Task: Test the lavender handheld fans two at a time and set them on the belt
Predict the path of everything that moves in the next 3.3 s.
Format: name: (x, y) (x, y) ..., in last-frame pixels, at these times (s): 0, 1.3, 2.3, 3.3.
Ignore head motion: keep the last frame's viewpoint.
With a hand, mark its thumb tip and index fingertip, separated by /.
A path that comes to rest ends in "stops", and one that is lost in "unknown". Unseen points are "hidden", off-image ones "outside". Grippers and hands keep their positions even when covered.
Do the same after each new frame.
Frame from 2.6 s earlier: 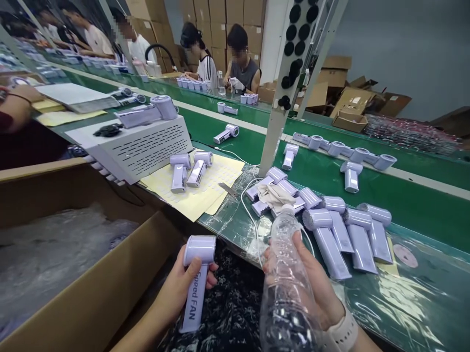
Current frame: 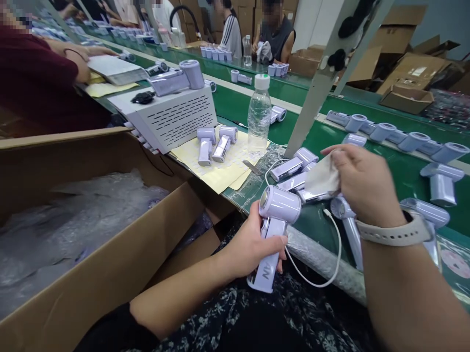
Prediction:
lavender handheld fan: (442, 182) hidden (283, 202) (267, 198)
lavender handheld fan: (354, 143) (354, 143) (278, 196) (285, 186)
white charging cable: (316, 285) (316, 285) (316, 285) (264, 265)
left hand: (297, 243)/(276, 213) (268, 189)/(271, 181) (266, 188)/(285, 200) (235, 181)/(278, 199)

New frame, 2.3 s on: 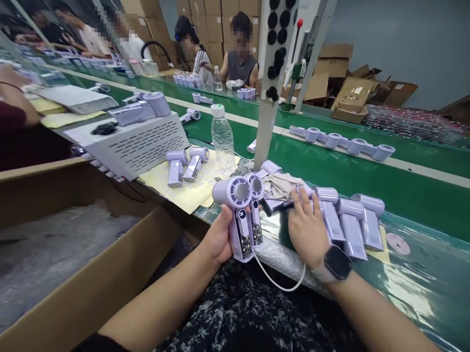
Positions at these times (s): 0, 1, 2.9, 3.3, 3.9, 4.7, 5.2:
lavender handheld fan: (239, 215) (224, 213) (248, 241) (248, 243) (246, 243) (251, 248) (250, 244)
lavender handheld fan: (255, 207) (259, 197) (285, 235) (285, 236) (283, 236) (283, 238) (276, 219)
white charging cable: (283, 288) (228, 282) (281, 286) (282, 287) (283, 287) (286, 287) (281, 287)
left hand: (224, 203)/(248, 212) (187, 202)/(236, 213) (221, 224)/(260, 253) (221, 226)/(260, 254) (220, 227)/(256, 255) (221, 239)/(261, 261) (224, 250)/(259, 253)
right hand: (295, 217)/(289, 218) (251, 253)/(245, 270) (266, 233)/(275, 214) (266, 232)/(275, 217) (265, 239)/(273, 215) (269, 239)/(278, 223) (269, 237)/(278, 233)

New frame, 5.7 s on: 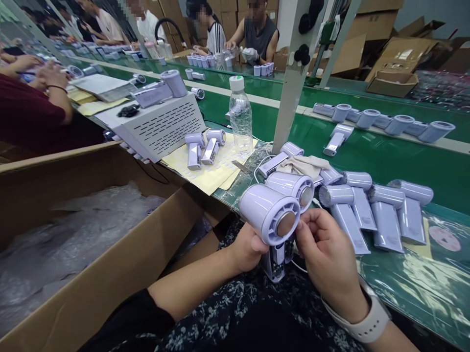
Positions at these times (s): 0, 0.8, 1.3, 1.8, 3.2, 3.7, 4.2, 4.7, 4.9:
lavender handheld fan: (268, 224) (262, 223) (261, 220) hidden (281, 204) (286, 204) (284, 201) (285, 202) (287, 205)
lavender handheld fan: (294, 200) (292, 219) (296, 220) (339, 229) (337, 225) (335, 220) (343, 223) stops
white charging cable: (300, 268) (308, 271) (318, 273) stops
right hand: (294, 218)/(296, 227) (316, 209)/(318, 223) (352, 228)/(350, 235) (321, 249)/(312, 216) (337, 231)/(320, 228) (331, 225)/(317, 222) (336, 235)/(320, 221) (336, 239)/(321, 221) (341, 241)/(325, 223)

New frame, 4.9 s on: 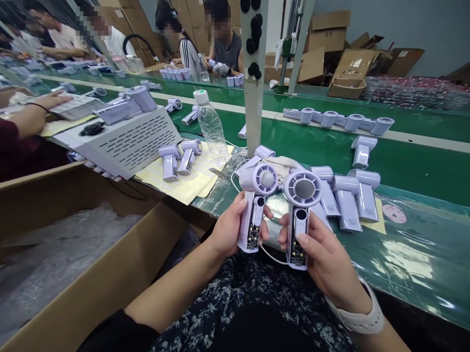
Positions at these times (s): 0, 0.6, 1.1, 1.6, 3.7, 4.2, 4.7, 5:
lavender handheld fan: (255, 204) (256, 204) (256, 206) (275, 218) (158, 222) (358, 184) hidden hidden
lavender handheld fan: (300, 215) (305, 214) (305, 216) (322, 228) hidden (375, 194) hidden hidden
lavender handheld fan: (263, 154) (263, 154) (263, 154) (263, 154) (263, 154) (263, 154) (255, 155) (236, 151)
lavender handheld fan: (242, 131) (242, 131) (242, 131) (242, 131) (242, 131) (242, 131) (242, 131) (294, 104)
left hand: (250, 196)/(258, 201) (253, 199)/(258, 198) (257, 203)/(255, 198) (273, 226)/(267, 209) (135, 154)/(172, 122) (365, 211)/(360, 154) (255, 165)/(254, 160) (241, 168)/(241, 158)
right hand: (297, 229)/(287, 215) (305, 229)/(289, 218) (307, 234)/(289, 220) (342, 220)/(307, 214) unknown

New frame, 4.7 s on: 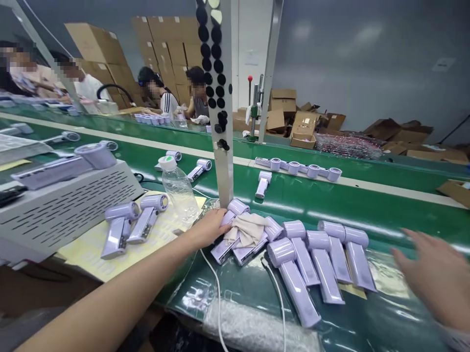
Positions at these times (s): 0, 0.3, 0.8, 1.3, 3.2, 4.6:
white charging cable: (222, 328) (222, 328) (222, 328) outside outside outside
lavender handheld fan: (231, 214) (207, 224) (204, 255) (183, 271) (217, 306) (236, 287)
lavender handheld fan: (263, 183) (265, 185) (254, 215) (200, 261) (254, 250) (291, 299)
left hand: (231, 223)/(230, 215) (213, 240)/(214, 221) (186, 239)/(218, 240) (154, 271)/(202, 267) (188, 322)/(212, 264) (252, 334)/(251, 281)

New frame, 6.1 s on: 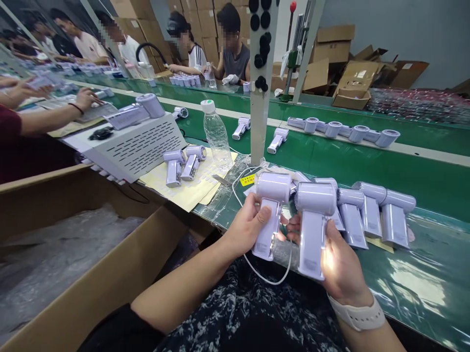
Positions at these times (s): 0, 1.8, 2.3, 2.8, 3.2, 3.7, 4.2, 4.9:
lavender handheld fan: (269, 211) (277, 246) (230, 187) (272, 247) (283, 254) (330, 229) hidden hidden
lavender handheld fan: (314, 223) (332, 270) (330, 262) (329, 256) (341, 275) (350, 245) hidden hidden
lavender handheld fan: hidden (254, 190) (254, 190) (254, 190) (254, 190) (254, 190) (267, 176) (240, 156)
lavender handheld fan: (278, 140) (278, 140) (278, 140) (278, 140) (278, 140) (278, 140) (278, 140) (289, 158)
left hand: (274, 207)/(270, 203) (277, 245)/(283, 236) (240, 189)/(238, 171) (295, 234)/(278, 195) (284, 278)/(295, 290) (338, 281)/(339, 212) (262, 179)/(256, 166) (248, 172)/(237, 160)
right hand: (327, 213)/(298, 220) (315, 270)/(314, 240) unknown

